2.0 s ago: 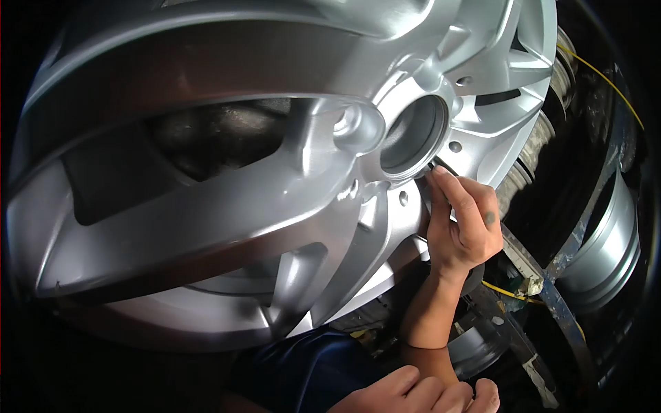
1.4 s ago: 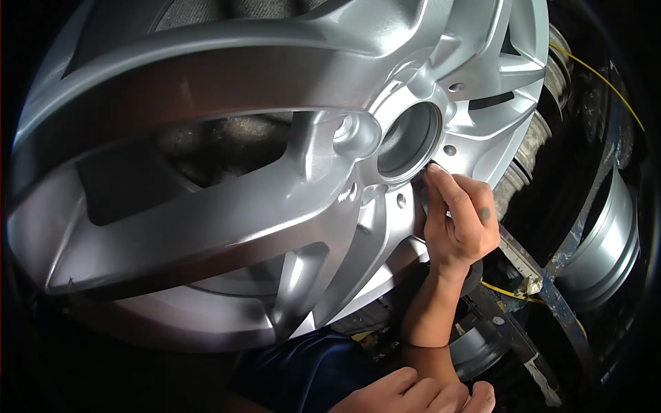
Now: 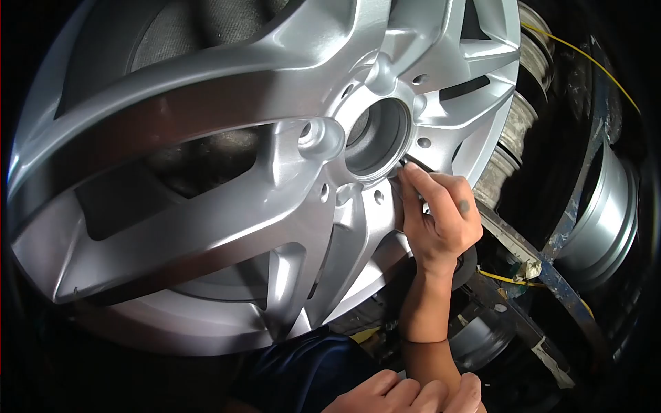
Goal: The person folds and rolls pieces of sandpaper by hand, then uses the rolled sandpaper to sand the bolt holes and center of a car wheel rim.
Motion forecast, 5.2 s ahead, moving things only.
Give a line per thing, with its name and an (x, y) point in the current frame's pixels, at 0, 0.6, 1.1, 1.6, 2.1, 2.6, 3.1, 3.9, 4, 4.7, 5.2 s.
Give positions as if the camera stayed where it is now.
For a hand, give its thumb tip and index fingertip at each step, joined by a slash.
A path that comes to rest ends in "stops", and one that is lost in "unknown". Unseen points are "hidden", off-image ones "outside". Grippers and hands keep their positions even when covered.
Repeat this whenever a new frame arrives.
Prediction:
small folded and rolled piece of gray sandpaper with yellow backing: (404, 162) (404, 163) (403, 162) (403, 160) (402, 166) (403, 159) (403, 159) (402, 162) (401, 163) (404, 162) (439, 187)
left hand: (457, 412)/(481, 381) (458, 411)/(485, 377) (465, 404)/(495, 368) (458, 397)/(484, 366) (459, 398)/(486, 363) (463, 406)/(484, 367) outside/(479, 377) (468, 410)/(497, 372) (470, 410)/(499, 371) (474, 396)/(504, 354) (480, 376)/(501, 322)
right hand: (406, 175)/(411, 167) (408, 176)/(414, 167) (408, 177)/(413, 171) (405, 173)/(414, 164) (406, 179)/(415, 170) (404, 172)/(414, 163) (403, 170)/(411, 160) (405, 175)/(411, 165) (403, 175)/(412, 166) (405, 173)/(411, 163) (440, 196)/(454, 188)

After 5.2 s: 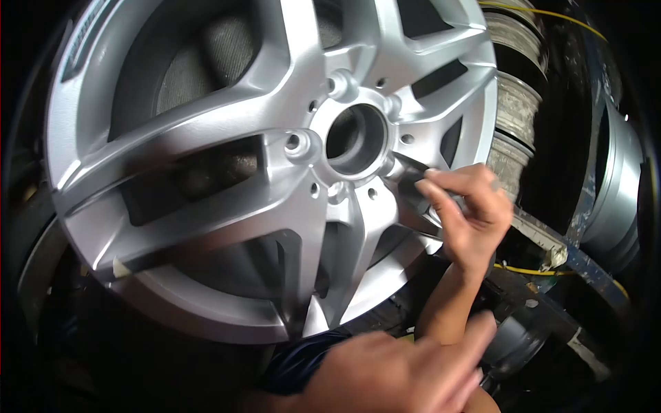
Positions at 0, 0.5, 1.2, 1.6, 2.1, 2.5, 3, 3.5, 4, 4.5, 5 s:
small folded and rolled piece of gray sandpaper with yellow backing: (421, 178) (503, 206) (535, 214) hidden hidden hidden hidden hidden hidden hidden hidden
bunch of gray and yellow sandpaper strips: hidden (397, 245) (414, 263) hidden hidden hidden hidden hidden hidden hidden hidden
left hand: (474, 359)/(488, 297) (426, 193)/(424, 171) (467, 217)/(458, 183) (407, 151)/(415, 129) (372, 154)/(401, 110) (386, 177)/(395, 112) (411, 165)/(394, 120) (380, 64)/(349, 12) (212, 175)/(164, 138) (212, 252)/(168, 210) (324, 265)/(275, 205)
right hand: (425, 186)/(435, 176) (504, 212)/(515, 207) (535, 219)/(540, 207) (507, 174)/(518, 162) (518, 193)/(527, 185) (514, 190)/(522, 183) (512, 193)/(520, 187) (456, 204)/(457, 198) (442, 208)/(442, 208) (424, 237)/(421, 228) (426, 233)/(429, 220)

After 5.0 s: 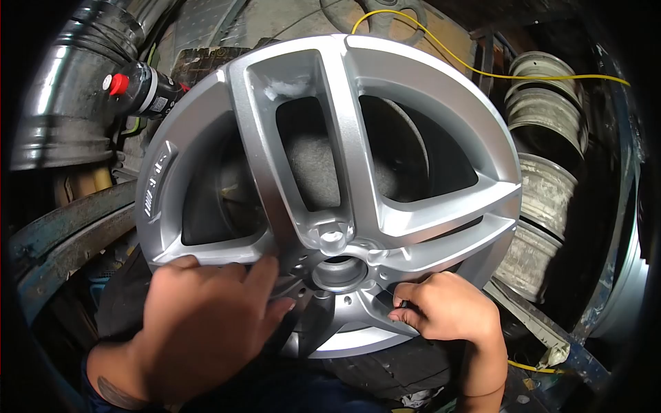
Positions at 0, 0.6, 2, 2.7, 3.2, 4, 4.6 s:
small folded and rolled piece of gray sandpaper with yellow backing: hidden hidden (450, 236) (446, 294) (440, 308) (453, 292) (449, 301)
left hand: (280, 313)/(262, 273) (315, 320)/(326, 262) (405, 291)/(412, 243) (444, 308)/(431, 289) (427, 302)/(418, 300) (425, 291)/(418, 262) (444, 316)/(450, 292)
right hand: (397, 318)/(406, 308) (400, 303)/(408, 296) (460, 241)/(457, 230) (447, 312)/(460, 296) (439, 328)/(445, 304) (463, 311)/(478, 298) (461, 305)/(443, 269)

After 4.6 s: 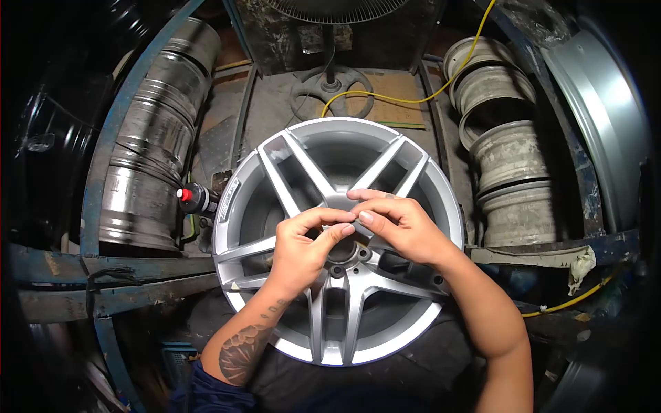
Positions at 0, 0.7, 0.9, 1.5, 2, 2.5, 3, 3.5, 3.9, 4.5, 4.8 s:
small folded and rolled piece of gray sandpaper with yellow backing: (357, 222) (352, 225) (351, 229) (349, 233) (347, 232) (347, 237) (344, 236) (339, 237) (341, 240) (329, 237) (331, 257)
left hand: (351, 225)/(352, 215) (340, 211)/(341, 208) (339, 214)/(339, 208) (336, 215)/(338, 213) (338, 217)/(337, 213) (341, 224)/(337, 221) (340, 215)/(336, 212) (334, 221)/(330, 220) (337, 224)/(331, 218) (325, 228)/(322, 225) (334, 253)/(335, 244)
right hand: (361, 219)/(353, 212) (361, 210)/(357, 207) (356, 212)/(353, 207) (354, 213)/(349, 213) (352, 216)/(347, 214) (350, 220)/(344, 219) (351, 221)/(344, 219) (348, 228)/(340, 213) (349, 227)/(348, 222) (347, 253)/(336, 231) (356, 275)/(330, 237)

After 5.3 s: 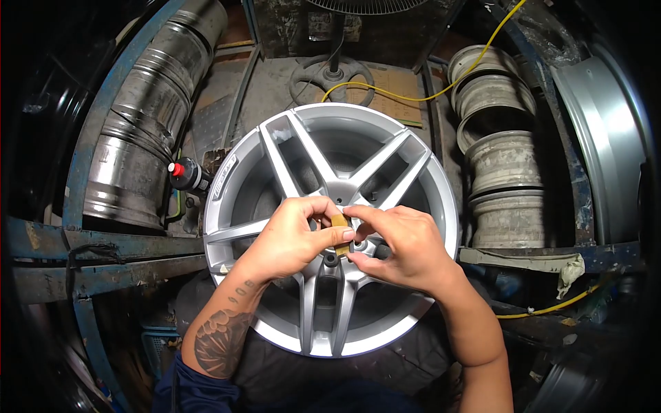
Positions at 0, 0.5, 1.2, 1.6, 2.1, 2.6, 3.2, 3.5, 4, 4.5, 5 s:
small folded and rolled piece of gray sandpaper with yellow backing: (341, 233) (338, 214) (341, 211) (344, 210) (343, 207) (347, 212) (345, 211) (330, 213) (337, 250) (333, 231) (339, 230)
bunch of gray and yellow sandpaper strips: hidden hidden hidden hidden hidden (302, 219) (312, 250) (316, 264) (323, 284) (296, 250) (298, 246)
left hand: (352, 234)/(345, 233) (347, 220)/(342, 216) (348, 215)/(345, 208) (346, 215)/(347, 202) (343, 205)/(333, 201) (348, 215)/(342, 204) (342, 207)/(326, 190) (322, 211)/(307, 201) (326, 249)/(314, 244) (323, 232)/(310, 228) (329, 231)/(311, 214)
right hand: (359, 253)/(350, 209) (351, 243)/(344, 192) (352, 230)/(350, 201) (351, 229)/(345, 219) (348, 222)/(353, 217) (345, 232)/(348, 229) (347, 221)/(336, 218) (338, 227)/(331, 218) (343, 260)/(340, 252) (340, 243)/(341, 230) (346, 238)/(344, 231)

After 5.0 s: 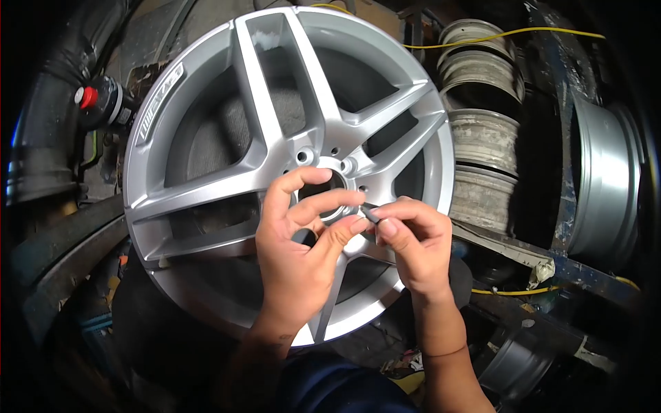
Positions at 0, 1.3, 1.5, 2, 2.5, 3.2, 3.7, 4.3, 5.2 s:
small folded and rolled piece of gray sandpaper with yellow backing: (371, 215) (393, 210) (363, 208) (352, 207) stops
left hand: (358, 217)/(325, 184) (409, 334)/(399, 307) (399, 313)/(382, 297) (401, 332)/(384, 316) (406, 319)/(389, 307) (410, 315)/(392, 307) (413, 304)/(397, 304) (412, 304)/(395, 304) (412, 312)/(393, 310)
right hand: (377, 226)/(373, 214) (400, 221)/(406, 212) (373, 220)/(378, 213) (359, 222)/(360, 216) (357, 217)/(359, 212) stops

